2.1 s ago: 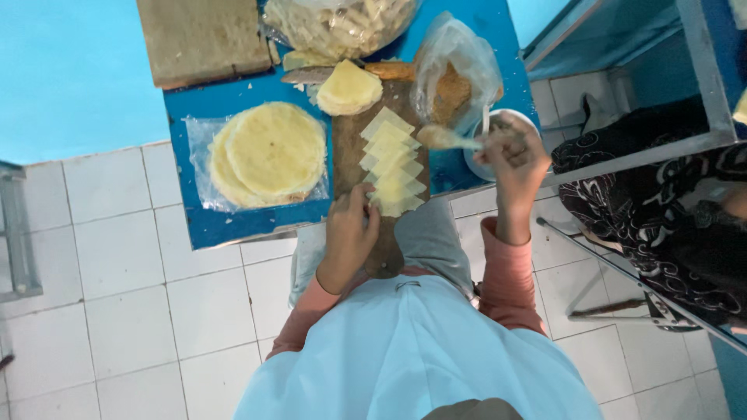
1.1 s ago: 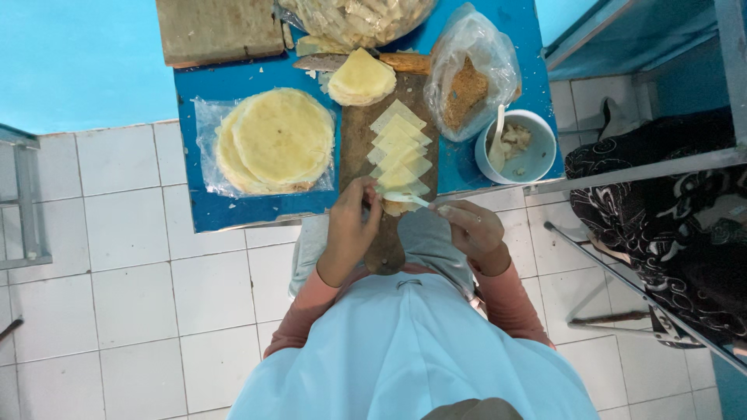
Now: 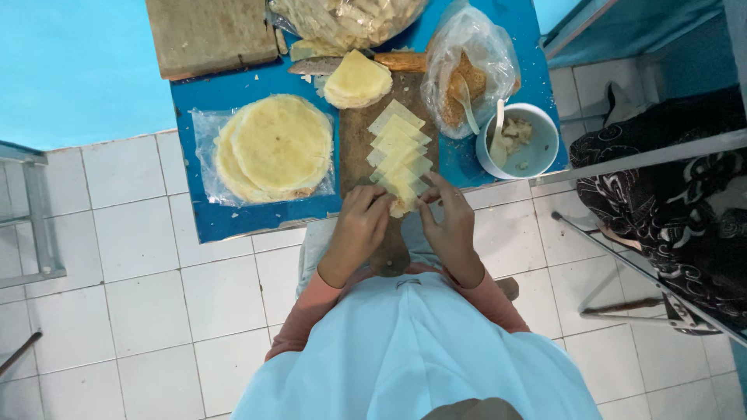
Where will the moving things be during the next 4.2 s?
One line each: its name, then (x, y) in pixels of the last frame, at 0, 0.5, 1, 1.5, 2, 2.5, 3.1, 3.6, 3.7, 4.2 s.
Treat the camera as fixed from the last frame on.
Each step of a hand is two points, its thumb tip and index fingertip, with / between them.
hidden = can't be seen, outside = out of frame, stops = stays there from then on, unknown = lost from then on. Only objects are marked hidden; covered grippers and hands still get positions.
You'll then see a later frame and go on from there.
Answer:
thin wedge-shaped pastry wrapper: (402, 202) (398, 202) (394, 208) (396, 201) (392, 201) (393, 197) (393, 190) (392, 178) (393, 173) (405, 169)
left hand: (386, 210)/(393, 196) (388, 208)/(393, 192) (389, 221)/(392, 203) (386, 202)/(390, 192) (386, 202)/(390, 196) (387, 195)/(391, 191) (383, 195)/(385, 188) (384, 184)/(382, 168) (382, 186)/(380, 162) (401, 176)/(379, 149)
right hand: (419, 203)/(428, 173) (400, 213)/(408, 182) (402, 212)/(399, 194) (401, 201)/(412, 163) (400, 208)/(400, 178) (400, 194)/(401, 162) (396, 194)/(396, 167) (397, 187)/(398, 152) (407, 176)/(415, 159) (413, 173)/(422, 127)

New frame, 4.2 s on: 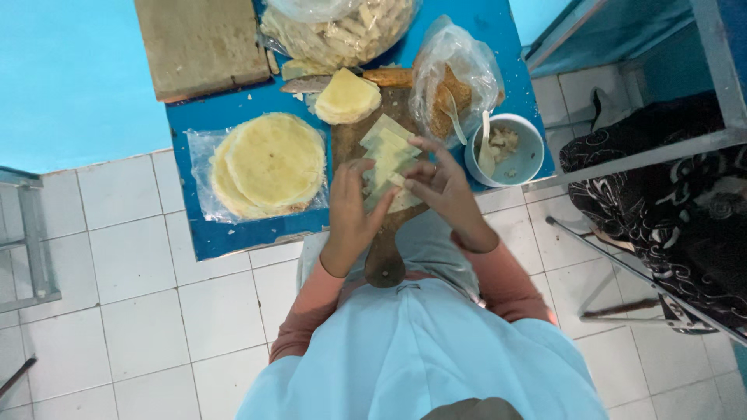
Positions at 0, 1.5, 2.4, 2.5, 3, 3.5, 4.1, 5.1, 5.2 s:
translucent plastic spoon: (453, 115) (456, 108) (436, 172) (427, 181) (408, 200) (463, 127) (445, 123) stops
left hand: (394, 187)/(371, 162) (379, 199)/(368, 182) (371, 211)/(372, 195) (368, 211)/(371, 191) (373, 203)/(374, 194) (383, 203)/(384, 195) (389, 206)/(390, 196) (389, 211)/(389, 200) (389, 213)/(390, 200)
right hand: (406, 184)/(413, 138) (467, 112)/(468, 89) (473, 161)/(479, 135) (462, 174)/(467, 151) (438, 227)/(431, 218) (486, 149)/(492, 139) (417, 199)/(425, 165) (407, 217)/(408, 190) (408, 215)/(405, 193)

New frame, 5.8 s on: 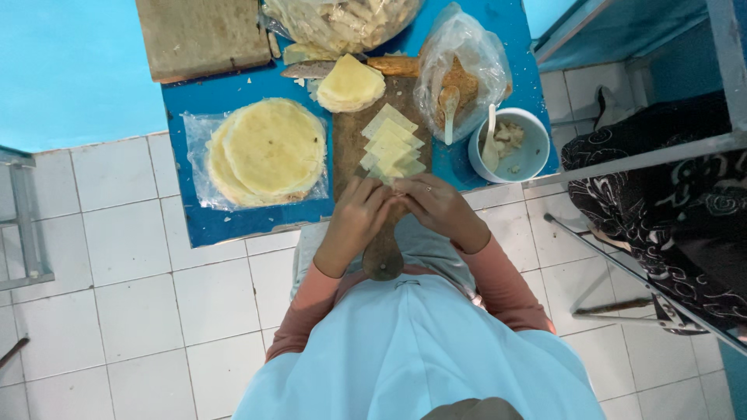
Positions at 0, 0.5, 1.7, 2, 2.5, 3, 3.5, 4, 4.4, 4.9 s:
translucent plastic spoon: (449, 114) (449, 114) (449, 114) (449, 114) (449, 114) (449, 114) (449, 114) (466, 91) (463, 102) (476, 98)
thin wedge-shaped pastry wrapper: (392, 191) (393, 188) (390, 183) (388, 177) (391, 159) (415, 149) hidden hidden hidden hidden
left hand: (390, 204)/(390, 191) (385, 190)/(384, 185) (382, 184)/(383, 179) (380, 185)/(379, 178) (383, 178)/(375, 154) (387, 174)/(366, 150) (373, 174)/(357, 155) (376, 177)/(364, 161) (377, 179)/(366, 165) (379, 184)/(366, 168)
right hand: (401, 198)/(398, 181) (400, 190)/(400, 155) (392, 191)/(385, 161) (392, 182)/(386, 157) (405, 165)/(415, 143) (419, 155)/(419, 98) (448, 80)/(455, 33) (475, 101)/(491, 62) (473, 105)/(483, 78) (508, 101)/(529, 70)

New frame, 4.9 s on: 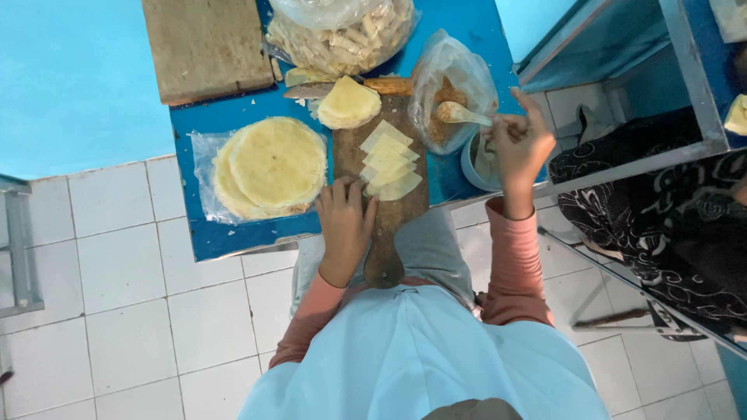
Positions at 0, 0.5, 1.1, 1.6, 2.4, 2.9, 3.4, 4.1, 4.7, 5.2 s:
translucent plastic spoon: (466, 115) (417, 177) (411, 181) (441, 128) stops
left hand: (376, 199)/(363, 184) (373, 194)/(370, 189) (375, 190)/(370, 178) (381, 197)/(382, 187) (387, 201)/(390, 189) (389, 201)/(393, 185) (393, 212)/(392, 190) (385, 199)/(388, 190) (383, 191)/(385, 185) (383, 190)/(386, 181)
right hand: (496, 118)/(513, 89) (450, 175)/(457, 147) (442, 197)/(438, 191) (412, 185)/(421, 157) (408, 190)/(420, 152) (404, 201)/(404, 175) (404, 200)/(400, 175) (402, 195)/(399, 169) (398, 198)/(396, 184) (398, 184)/(391, 162)

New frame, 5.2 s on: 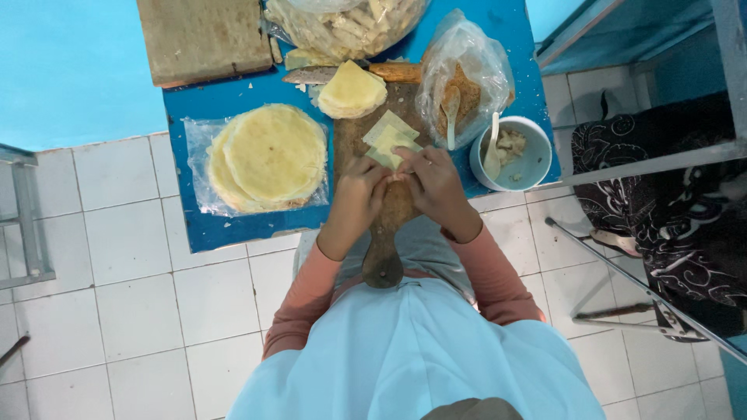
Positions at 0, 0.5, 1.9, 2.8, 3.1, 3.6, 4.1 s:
translucent plastic spoon: (452, 118) (452, 118) hidden hidden (473, 82) (470, 104) (427, 145)
thin wedge-shaped pastry wrapper: (394, 176) (391, 168) (405, 154) hidden hidden hidden hidden
left hand: (387, 179)/(390, 170) (387, 171)/(386, 164) (398, 170)/(374, 131) (378, 166)/(368, 147) (379, 168)/(365, 150) (376, 172)/(366, 156) (369, 166)/(363, 157)
right hand: (403, 174)/(396, 151) (399, 172)/(397, 143) (410, 163)/(409, 116) (459, 117)/(463, 90) (487, 94)/(491, 62) (498, 99)/(509, 74) (458, 143)/(468, 116)

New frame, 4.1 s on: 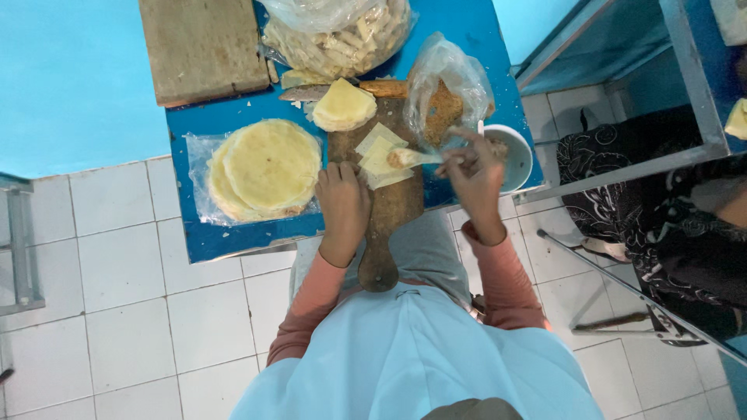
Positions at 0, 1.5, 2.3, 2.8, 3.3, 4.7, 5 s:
translucent plastic spoon: (417, 159) (442, 127) stops
left hand: (362, 180)/(356, 172) (371, 174)/(375, 161) (376, 176)/(377, 164) (378, 188)/(381, 175) (382, 185)/(381, 175) (377, 171)/(378, 167) (375, 166)/(377, 160)
right hand: (447, 156)/(454, 131) (407, 173)/(410, 144) (390, 181)/(391, 158) (395, 185)/(386, 163) (394, 179)/(386, 160) (393, 168)/(386, 138) (391, 162)/(383, 139)

